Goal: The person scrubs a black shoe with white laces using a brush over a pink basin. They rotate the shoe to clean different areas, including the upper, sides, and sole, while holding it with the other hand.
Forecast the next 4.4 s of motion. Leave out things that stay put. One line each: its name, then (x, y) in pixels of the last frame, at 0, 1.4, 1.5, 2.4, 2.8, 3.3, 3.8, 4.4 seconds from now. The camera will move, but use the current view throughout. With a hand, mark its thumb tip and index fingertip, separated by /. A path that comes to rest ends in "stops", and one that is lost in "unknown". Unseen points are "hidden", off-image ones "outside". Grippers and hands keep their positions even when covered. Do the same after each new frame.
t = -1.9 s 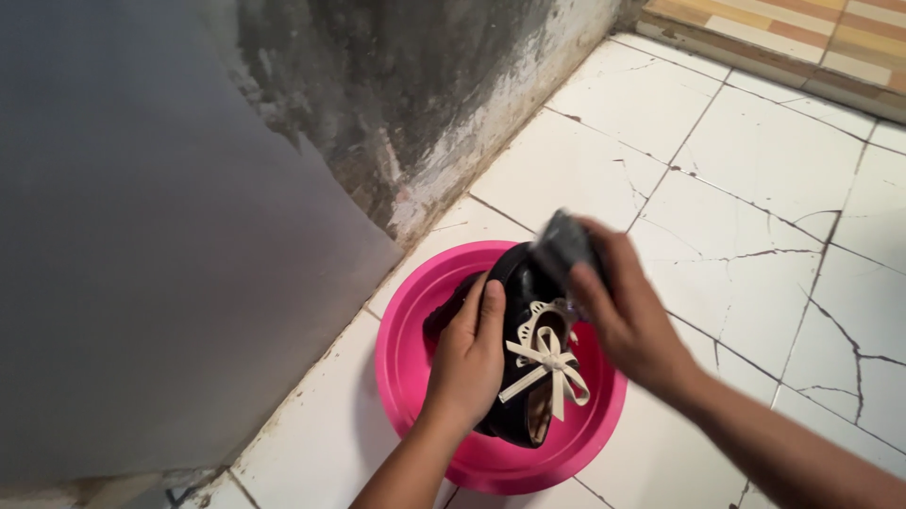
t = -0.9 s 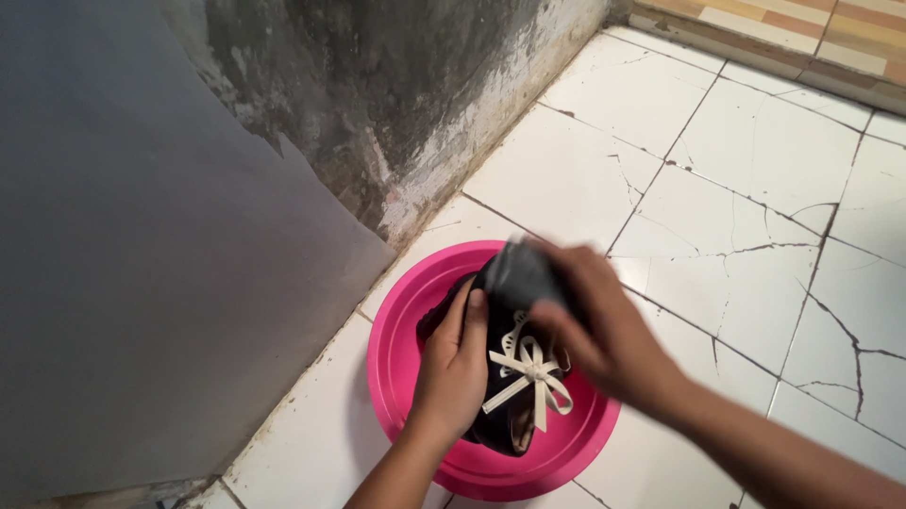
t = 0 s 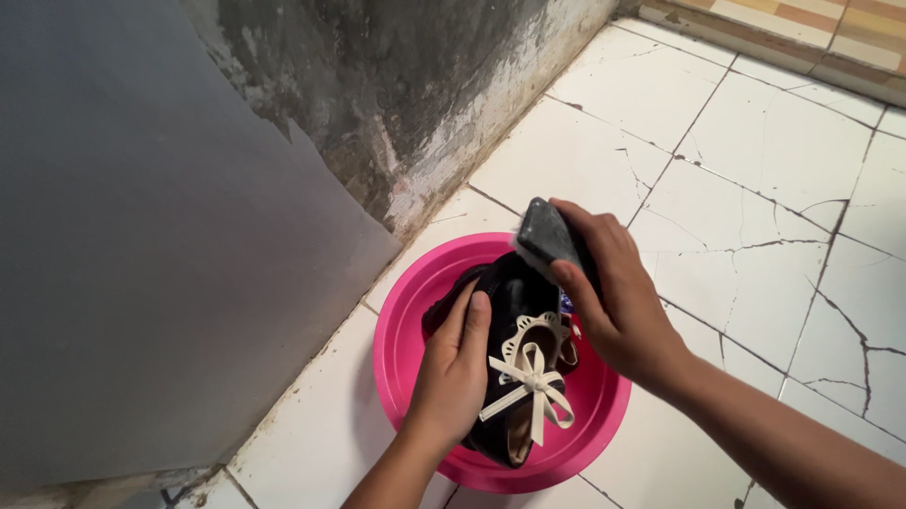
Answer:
black shoe with white bow: (518, 359) (507, 377) (519, 365) (521, 361) (514, 359) (516, 364) (511, 367) (528, 367)
dark gray scrub brush: (555, 243) (503, 310) (552, 245) (559, 251) (547, 249) (518, 291) (522, 297) (555, 255)
right hand: (550, 275)/(548, 215) (511, 335)/(507, 255) (535, 283)/(544, 218) (558, 281)/(552, 232) (538, 278)/(540, 221) (535, 310)/(531, 253) (533, 329)/(528, 263) (546, 285)/(551, 228)

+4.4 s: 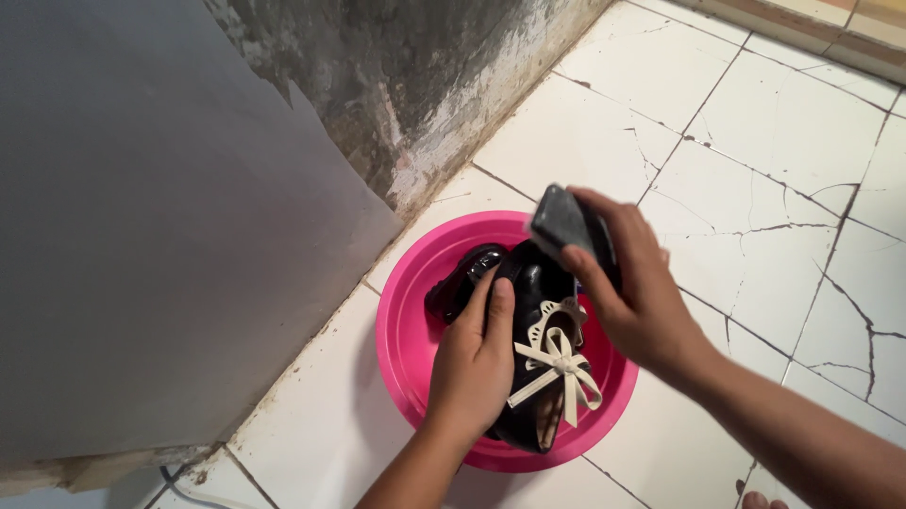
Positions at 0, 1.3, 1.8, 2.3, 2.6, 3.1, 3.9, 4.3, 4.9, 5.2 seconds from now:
dark gray scrub brush: (572, 232) (529, 286) (533, 270) (572, 229) (543, 264) (565, 239) (583, 235) (589, 240) (568, 255) (536, 287)
left hand: (504, 283)/(504, 266) (492, 284)/(494, 259) (498, 304)/(498, 287) (501, 294)/(506, 275) (502, 291)/(507, 273) (499, 291)/(505, 271) (474, 280)/(478, 272) (472, 281)/(477, 274) (489, 281)/(502, 263) (500, 282)/(503, 257)
right hand: (561, 262)/(568, 204) (544, 312)/(548, 242) (531, 294)/(536, 230) (560, 260)/(569, 206) (544, 291)/(549, 230) (561, 271)/(564, 220) (581, 261)/(575, 207) (607, 270)/(599, 221) (566, 278)/(573, 219) (544, 312)/(549, 242)

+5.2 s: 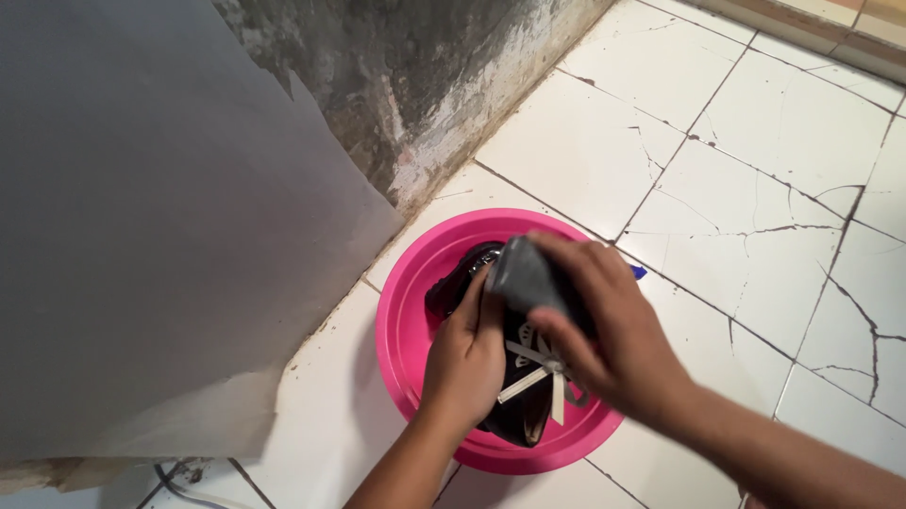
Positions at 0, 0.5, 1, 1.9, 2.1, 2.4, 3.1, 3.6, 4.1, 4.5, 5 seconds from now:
black shoe with white bow: (524, 351) (534, 338) (532, 342) (518, 356) (527, 337) (532, 344) (527, 341) (537, 338) (527, 335) (528, 333) (525, 344)
dark gray scrub brush: (535, 283) (556, 252) (565, 251) (531, 315) (577, 228) (574, 241) (592, 245) (585, 237) (554, 287) stops
left hand: (499, 278)/(503, 252) (489, 282)/(506, 254) (483, 281)/(506, 255) (477, 288)/(500, 272) (485, 282)/(503, 265) (487, 276)/(519, 270) (473, 272)/(547, 302) (479, 271)/(514, 279) (476, 267)/(513, 275) (477, 266)/(518, 276) (483, 277)/(505, 274)
right hand: (543, 309)/(549, 237) (551, 279)/(565, 216) (559, 291)/(572, 225) (533, 343)/(535, 263) (556, 255)/(565, 202) (582, 269)/(575, 221) (603, 277)/(599, 223) (589, 261)/(591, 206) (561, 317)/(570, 253) (558, 299)/(566, 246) (553, 303)/(559, 251)

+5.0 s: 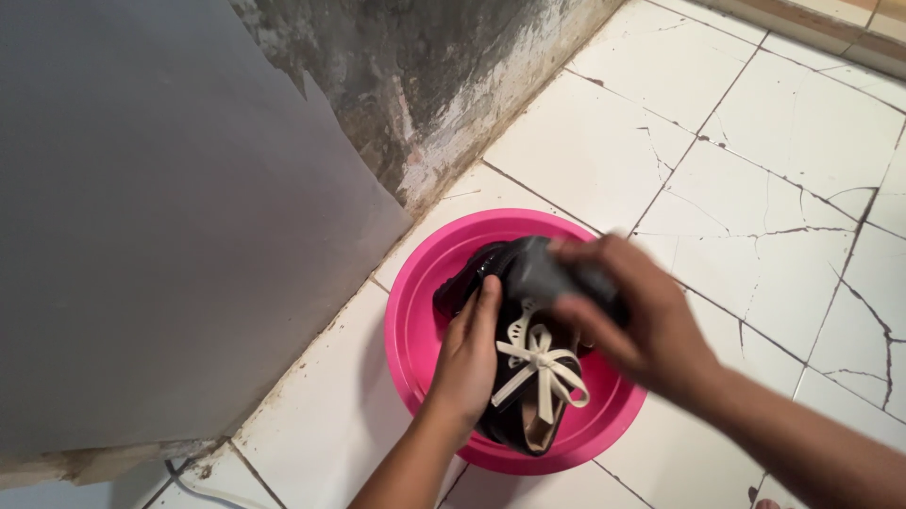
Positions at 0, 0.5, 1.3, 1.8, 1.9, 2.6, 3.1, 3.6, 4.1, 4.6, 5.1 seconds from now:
dark gray scrub brush: (559, 280) (597, 237) (592, 231) (564, 273) (551, 290) (563, 269) (554, 286) (589, 244) (576, 277) (567, 264) (583, 239)
left hand: (489, 277)/(510, 275) (497, 276)/(529, 274) (492, 276)/(511, 270) (498, 277)/(527, 278) (494, 281)/(524, 279) (496, 274)/(527, 272) (496, 280)/(531, 277) (485, 283)/(564, 311) (465, 274)/(544, 307) (470, 273)/(513, 287) (499, 281)/(529, 273)
right hand: (560, 303)/(566, 252) (590, 261)/(598, 225) (589, 256)/(598, 219) (577, 287)/(578, 247) (560, 315)/(561, 259) (573, 280)/(577, 241) (561, 310)/(558, 250) (597, 283)/(600, 238) (573, 284)/(576, 227) (571, 286)/(571, 235) (579, 264)/(584, 217)

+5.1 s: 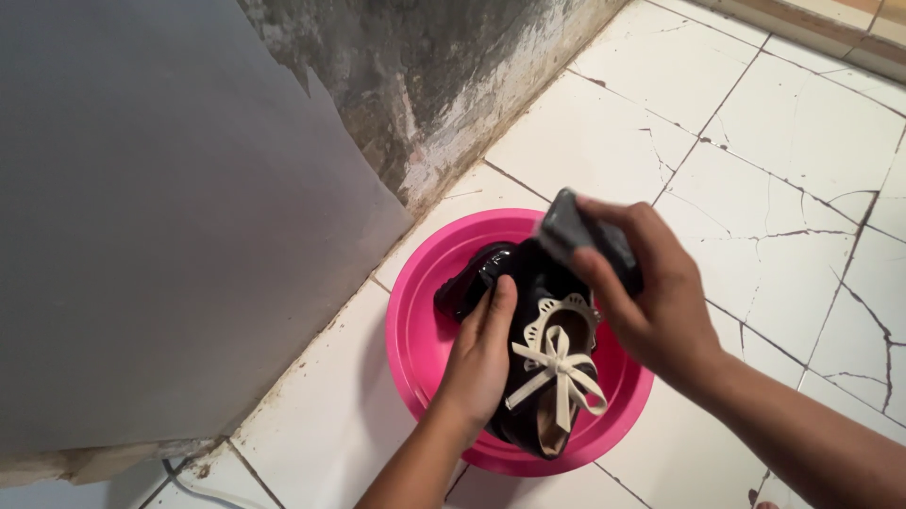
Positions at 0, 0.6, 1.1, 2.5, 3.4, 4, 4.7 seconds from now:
dark gray scrub brush: (586, 240) (547, 284) (544, 287) (579, 253) (554, 305) (591, 240) (568, 265)
left hand: (502, 281)/(531, 274) (504, 291)/(525, 276) (509, 287)/(526, 273) (507, 285)/(528, 299) (501, 293)/(525, 285) (510, 295)/(532, 304) (507, 285)/(523, 297)
right hand: (582, 265)/(587, 219) (550, 302)/(555, 242) (542, 311)/(542, 251) (575, 263)/(578, 226) (561, 338)/(558, 279) (587, 257)/(588, 218) (573, 282)/(579, 231)

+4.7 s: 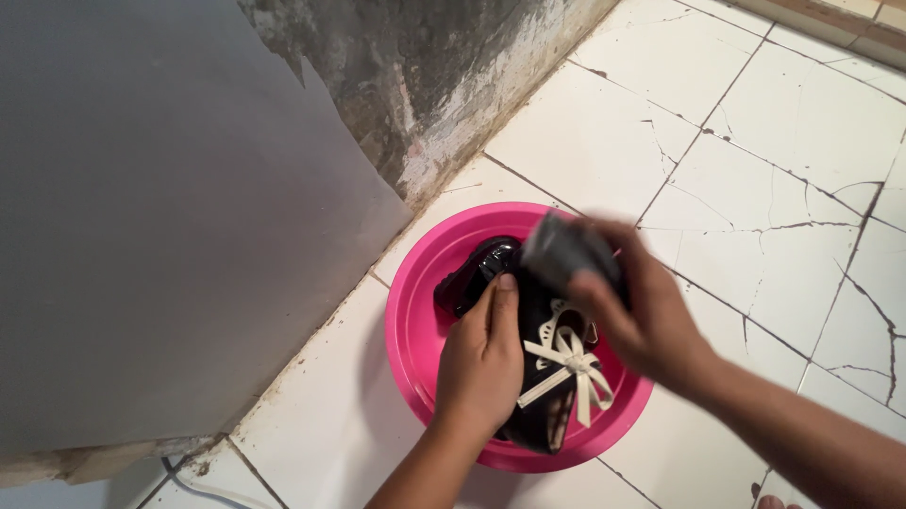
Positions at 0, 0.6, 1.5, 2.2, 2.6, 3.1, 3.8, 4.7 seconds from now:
black shoe with white bow: (548, 348) (546, 334) (538, 343) (546, 343) (536, 350) (519, 358) (574, 313) (524, 330)
dark gray scrub brush: (572, 257) (580, 255) (558, 281) (576, 269) (590, 271) (595, 249) (619, 262) (535, 313)
left hand: (509, 279)/(526, 291) (500, 270)/(524, 278) (505, 275)/(519, 272) (517, 277)/(538, 281) (487, 277)/(511, 267) (481, 279)/(553, 296) (491, 275)/(526, 256) (481, 293)/(525, 300)
right hand: (577, 276)/(584, 223) (593, 275)/(598, 227) (566, 303)/(565, 244) (591, 276)/(591, 227) (605, 275)/(596, 230) (586, 264)/(592, 217) (617, 266)/(596, 252) (529, 351)/(513, 273)

